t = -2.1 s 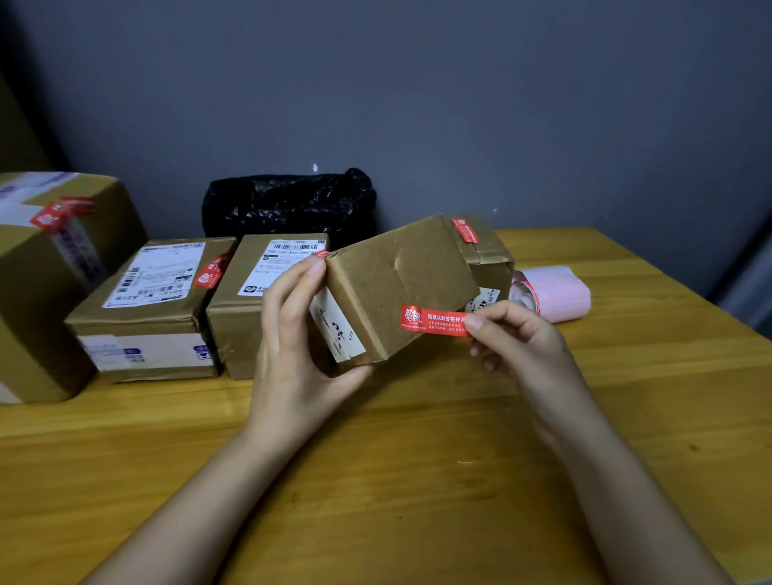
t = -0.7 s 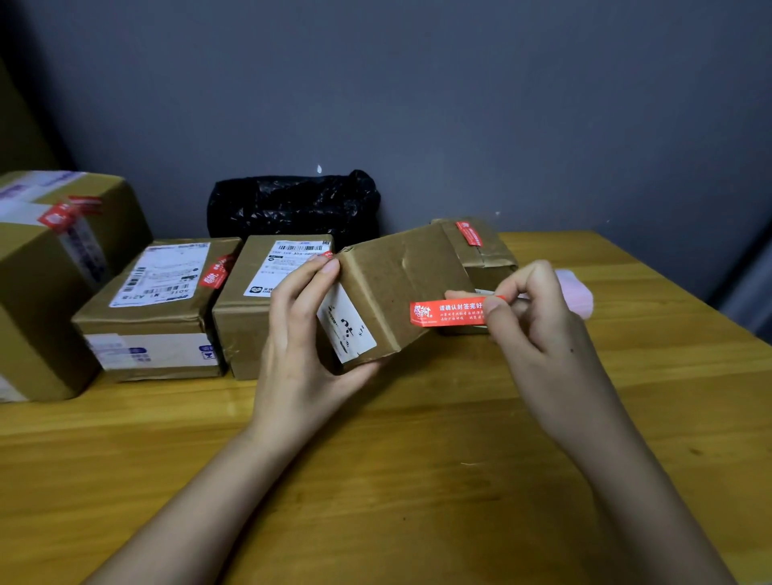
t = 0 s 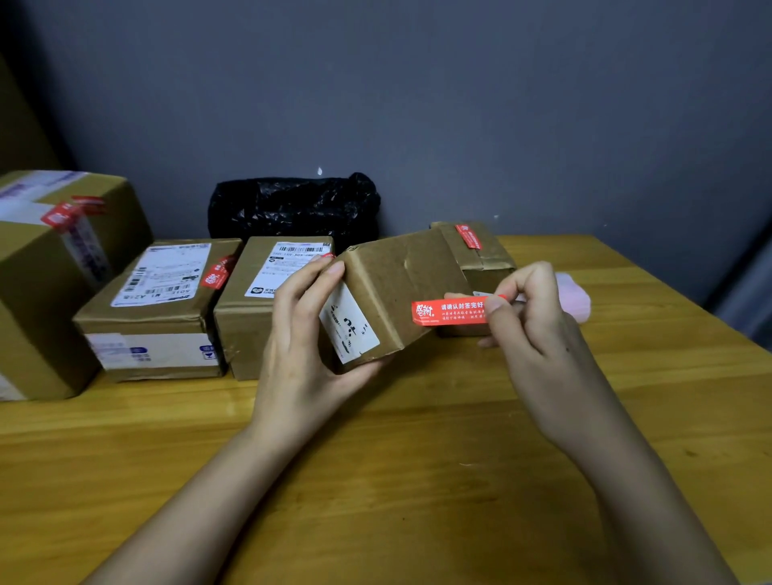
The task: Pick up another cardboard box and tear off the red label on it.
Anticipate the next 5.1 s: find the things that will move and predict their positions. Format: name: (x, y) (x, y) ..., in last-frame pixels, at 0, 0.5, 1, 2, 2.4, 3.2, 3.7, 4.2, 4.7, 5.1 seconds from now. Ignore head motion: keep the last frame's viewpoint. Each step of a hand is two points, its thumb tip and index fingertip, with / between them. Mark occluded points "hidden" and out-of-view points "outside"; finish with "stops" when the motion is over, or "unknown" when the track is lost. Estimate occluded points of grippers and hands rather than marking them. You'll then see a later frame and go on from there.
small cardboard box with shipping label: (396, 293) (385, 284) (427, 301) (408, 385) (401, 383) stops
red seal label: (452, 311) (474, 300) (536, 236) (442, 302) (428, 288) (402, 327) (403, 340) (402, 343) stops
left hand: (387, 346)/(337, 259) (383, 341)/(319, 252) (418, 343)/(360, 233) (371, 340)/(335, 333) (386, 258)/(361, 290) (374, 298)/(361, 312) (376, 312)/(362, 314) (378, 317)/(360, 321) (373, 326)/(359, 318) (362, 337)/(377, 308)
right hand: (491, 295)/(494, 304) (509, 272)/(507, 289) (546, 259)/(546, 252) (461, 305)/(458, 307) (459, 274)/(454, 282) (431, 301)/(447, 320) (430, 310)/(444, 321) (428, 312)/(442, 322) (431, 325)/(438, 319) (451, 333)/(430, 305)

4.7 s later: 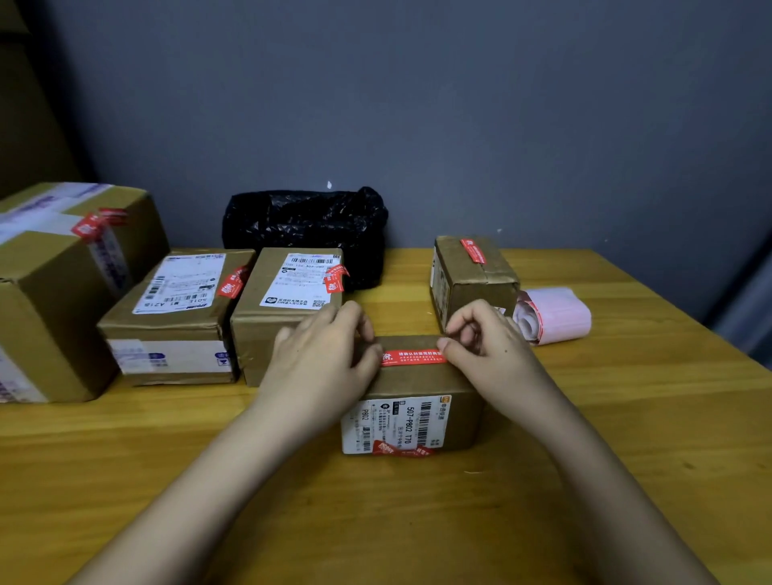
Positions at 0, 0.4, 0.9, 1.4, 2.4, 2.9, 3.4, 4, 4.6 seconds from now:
small cardboard box with shipping label: (410, 393) (410, 393) (410, 393) (410, 393) (410, 393) (410, 393) (412, 389) (383, 301) (394, 314)
red seal label: (402, 449) (402, 449) (402, 449) (402, 449) (402, 449) (402, 449) (397, 448) (437, 285) (397, 301)
left hand: (383, 336)/(370, 329) (374, 347)/(388, 320) (356, 368)/(378, 346) (372, 381)/(376, 349) (407, 429)/(394, 360) (378, 414)/(353, 359) (414, 406)/(408, 303) (379, 334)/(359, 296) (352, 326)/(381, 327)
right hand: (437, 336)/(445, 331) (458, 345)/(437, 318) (455, 393)/(436, 336) (457, 382)/(450, 317) (408, 415)/(418, 344) (417, 411)/(423, 322) (436, 414)/(448, 309) (444, 338)/(457, 260) (456, 313)/(459, 240)

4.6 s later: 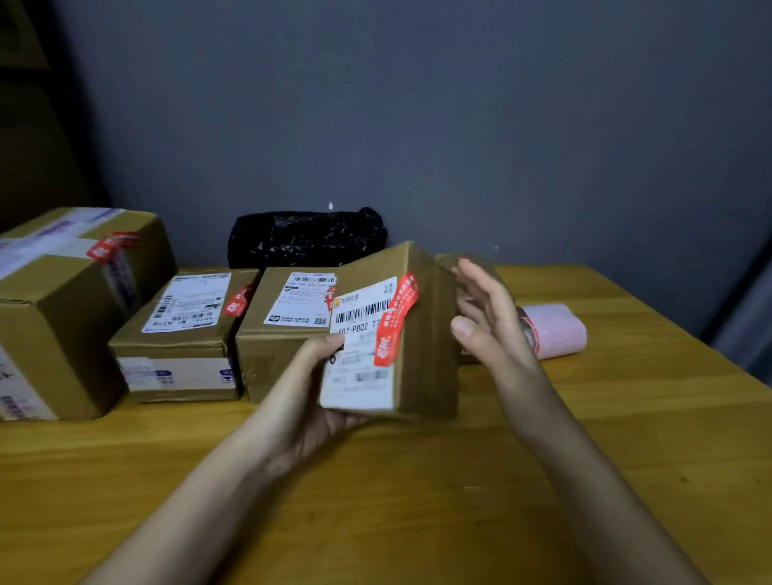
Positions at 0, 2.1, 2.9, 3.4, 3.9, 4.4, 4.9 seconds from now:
small cardboard box with shipping label: (392, 332) (441, 348) (430, 345) (429, 344) (428, 345) (420, 342) (421, 347)
red seal label: (394, 320) (446, 325) (428, 312) (432, 318) (440, 327) (438, 330) (446, 342)
right hand: (451, 330)/(453, 261) (478, 334)/(500, 306) (473, 332)/(469, 302) (477, 330)/(470, 313) (477, 326)/(480, 325) (474, 329)/(472, 331) (475, 331)/(486, 321)

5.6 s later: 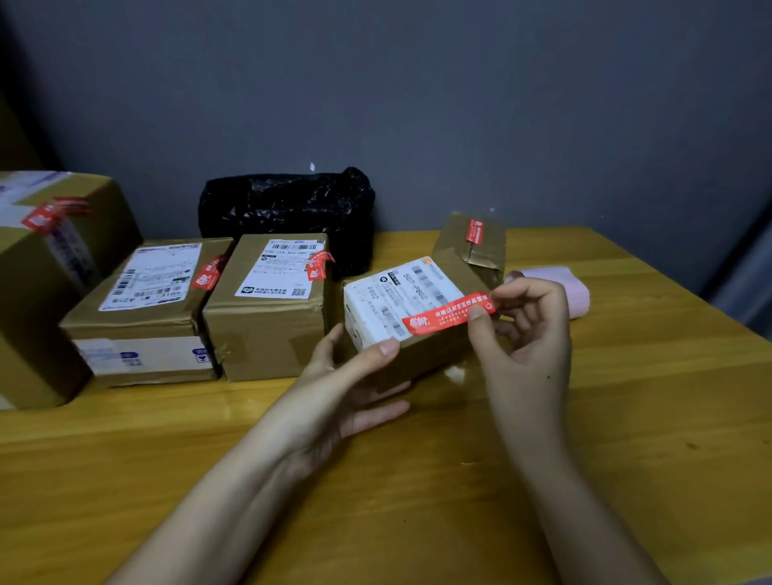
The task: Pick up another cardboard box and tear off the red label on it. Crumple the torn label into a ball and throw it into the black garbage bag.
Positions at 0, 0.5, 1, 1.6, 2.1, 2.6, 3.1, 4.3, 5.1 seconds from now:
small cardboard box with shipping label: (415, 317) (416, 315) (418, 316) (420, 314) (421, 316) (407, 335) (412, 382) (389, 398) (389, 398)
red seal label: (449, 312) (450, 308) (452, 309) (454, 306) (455, 301) (465, 298) (481, 286) (417, 270) (384, 202)
left hand: (407, 354)/(361, 310) (401, 356)/(356, 306) (403, 356)/(359, 307) (405, 355)/(359, 304) (408, 353)/(363, 310) (377, 350)/(371, 331) (350, 338)/(367, 384) (319, 321)/(269, 376) (373, 216)/(365, 214)
right hand: (466, 309)/(494, 293) (433, 320)/(484, 272) (436, 320)/(484, 260) (437, 319)/(492, 257) (439, 314)/(500, 252) (450, 311)/(512, 249) (468, 302)/(539, 238) (420, 270)/(450, 220) (400, 187)/(407, 169)

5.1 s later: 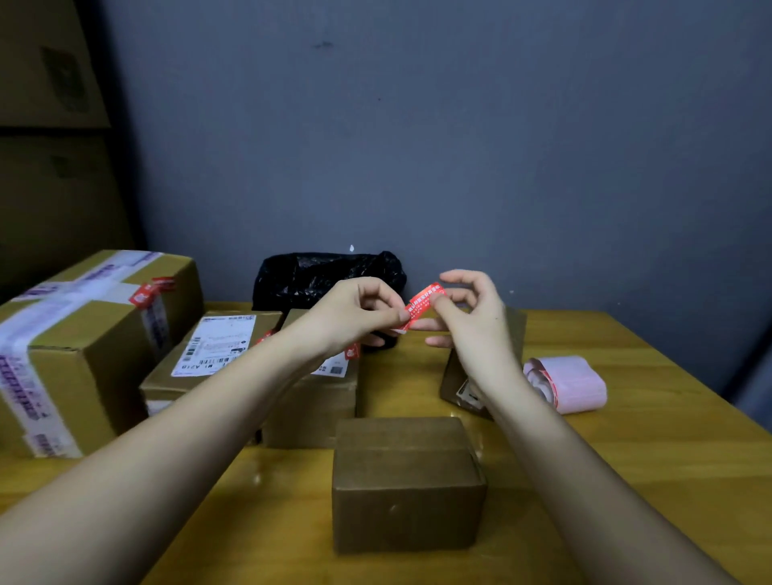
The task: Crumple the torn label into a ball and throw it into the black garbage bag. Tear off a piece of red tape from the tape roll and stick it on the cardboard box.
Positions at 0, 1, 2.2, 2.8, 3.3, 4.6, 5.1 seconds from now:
red seal label: (421, 303) (388, 259) (340, 233) hidden hidden hidden hidden
pink roll of red tape labels: (566, 384) (566, 384) (566, 384) (566, 384) (566, 384) (565, 378) (580, 395)
left hand: (411, 314)/(405, 313) (385, 255)/(383, 256) (341, 230)/(334, 228) (335, 263)/(330, 282) (327, 248)/(331, 250) (591, 401)/(560, 374) (569, 402)/(562, 370)
right hand: (435, 291)/(441, 278) (396, 249)/(383, 253) (344, 226)/(345, 225) (344, 270)/(338, 269) (356, 251)/(348, 249) (582, 394)/(600, 372) (595, 378)/(605, 367)

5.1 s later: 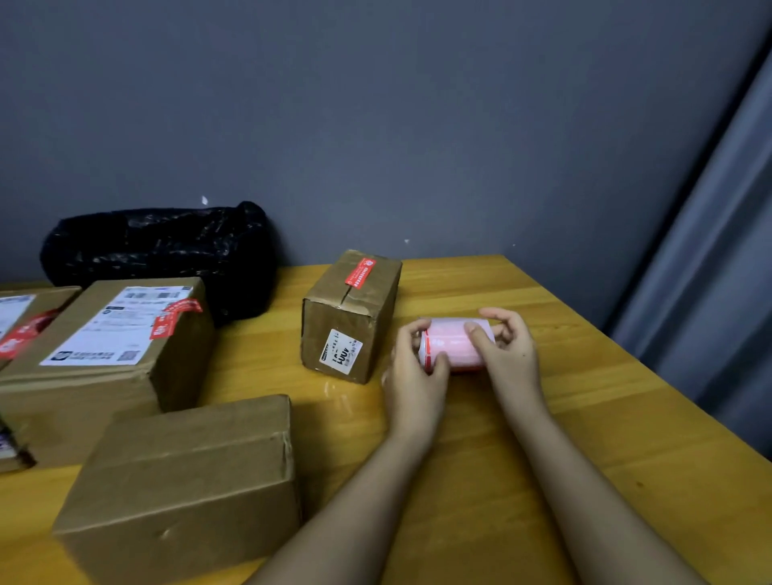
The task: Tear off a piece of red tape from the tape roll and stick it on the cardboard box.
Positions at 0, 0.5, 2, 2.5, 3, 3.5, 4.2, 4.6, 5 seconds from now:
pink roll of red tape labels: (456, 344) (458, 345) (442, 349) (440, 349) (436, 350) (429, 348) (449, 357) stops
fresh red tape strip: hidden hidden (441, 345) (438, 345) (435, 350) (432, 351) (463, 330) (474, 326) (466, 310)
left hand: (441, 354)/(432, 320) (439, 377)/(426, 312) (435, 360)/(432, 327) (433, 360)/(426, 327) (433, 361)/(426, 325) (439, 359)/(428, 325) (439, 373)/(423, 324) (468, 395)/(410, 329) (450, 296)/(435, 288)
right hand: (468, 325)/(476, 312) (482, 321)/(483, 305) (465, 340)/(461, 321) (462, 342)/(460, 325) (462, 343)/(464, 337) (453, 348)/(452, 335) (492, 324)/(492, 309) (504, 323)/(507, 309) (495, 306)/(501, 291)

